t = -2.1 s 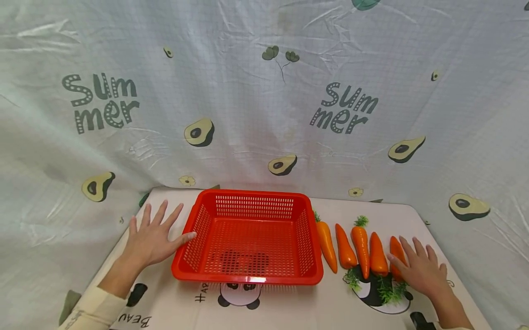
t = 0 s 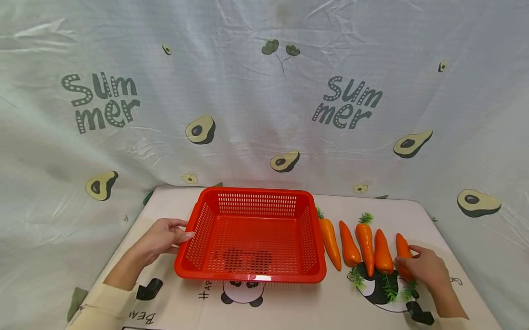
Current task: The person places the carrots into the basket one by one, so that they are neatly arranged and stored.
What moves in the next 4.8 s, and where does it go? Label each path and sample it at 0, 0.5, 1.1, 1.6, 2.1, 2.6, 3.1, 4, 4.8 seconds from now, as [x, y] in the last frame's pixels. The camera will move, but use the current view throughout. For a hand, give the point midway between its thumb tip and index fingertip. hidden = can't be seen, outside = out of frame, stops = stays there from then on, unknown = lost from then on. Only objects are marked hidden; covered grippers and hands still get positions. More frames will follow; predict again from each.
orange toy carrot with green leaves: [403, 254] [405, 254] [406, 250] [401, 241] [392, 234] [382, 229] [372, 225] [357, 215] [339, 209]
right hand: [401, 254] [404, 256] [405, 249] [399, 241] [391, 234] [379, 230] [370, 227] [356, 218] [337, 212]

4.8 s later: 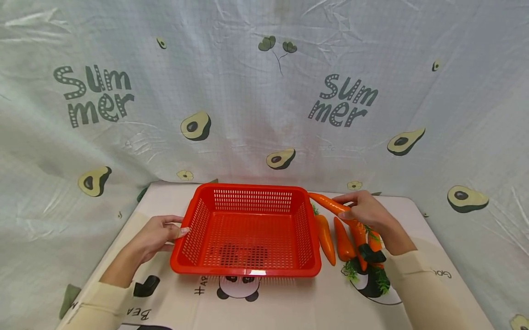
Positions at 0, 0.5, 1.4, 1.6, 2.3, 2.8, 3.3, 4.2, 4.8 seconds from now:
orange toy carrot with green leaves: [334, 206] [322, 203] [297, 199] [291, 198] [275, 198] [265, 198] [259, 198] [252, 200] [251, 206]
right hand: [332, 209] [322, 205] [297, 201] [292, 200] [277, 199] [268, 199] [262, 199] [255, 202] [254, 206]

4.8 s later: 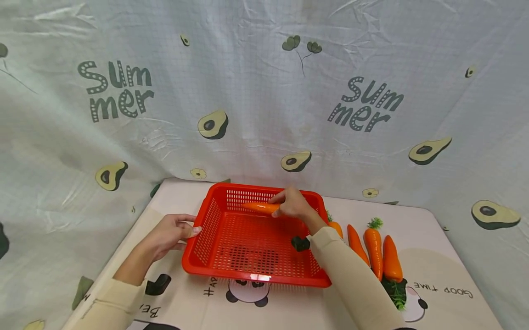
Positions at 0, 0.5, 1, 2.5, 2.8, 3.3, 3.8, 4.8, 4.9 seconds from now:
orange toy carrot with green leaves: [264, 208] [265, 211] [264, 215] [265, 218] stops
right hand: [267, 208] [267, 211] [267, 214] [269, 216] [277, 206] [308, 201] [340, 209] [388, 247] [389, 250]

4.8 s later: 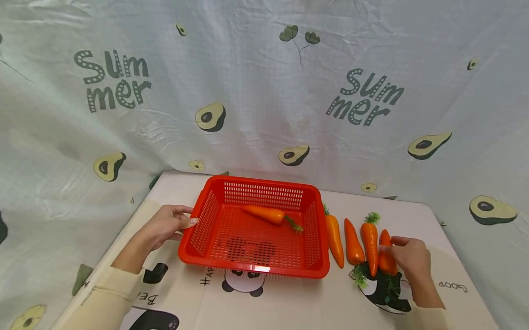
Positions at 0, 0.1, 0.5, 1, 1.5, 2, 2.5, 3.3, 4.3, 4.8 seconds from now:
orange toy carrot with green leaves: [386, 254] [386, 255] [384, 255] [390, 249] [385, 233] [372, 224] [353, 218] [330, 206] [302, 197] [290, 197]
right hand: [384, 243] [386, 246] [381, 250] [386, 248] [381, 233] [368, 223] [350, 217] [327, 206] [304, 200] [292, 200]

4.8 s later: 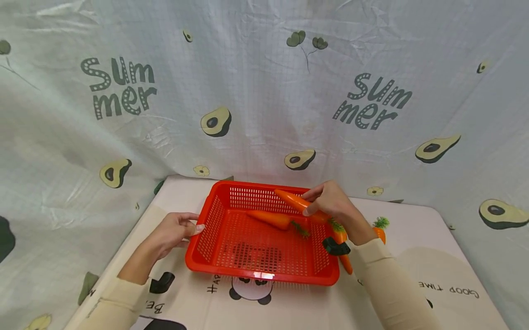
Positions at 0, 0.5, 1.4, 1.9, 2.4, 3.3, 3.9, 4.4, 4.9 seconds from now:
orange toy carrot with green leaves: [301, 204] [289, 209] [277, 213] [272, 217] [270, 220] [269, 219] [269, 225] [269, 230] [270, 229]
right hand: [299, 205] [289, 211] [277, 214] [271, 217] [268, 220] [266, 219] [267, 224] [267, 222] [281, 214]

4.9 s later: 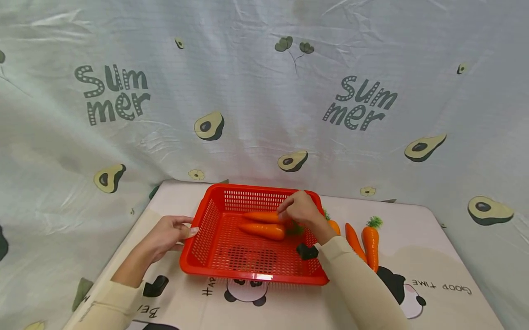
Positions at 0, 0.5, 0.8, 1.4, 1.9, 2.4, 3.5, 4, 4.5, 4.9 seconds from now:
orange toy carrot with green leaves: [371, 247] [371, 247] [371, 247] [371, 247] [371, 247] [371, 247] [371, 245] [371, 237] [364, 230] [353, 224]
right hand: [275, 214] [303, 208] [318, 206] [344, 216] [363, 231] [374, 241] [375, 243] [372, 232] [364, 225] [354, 219]

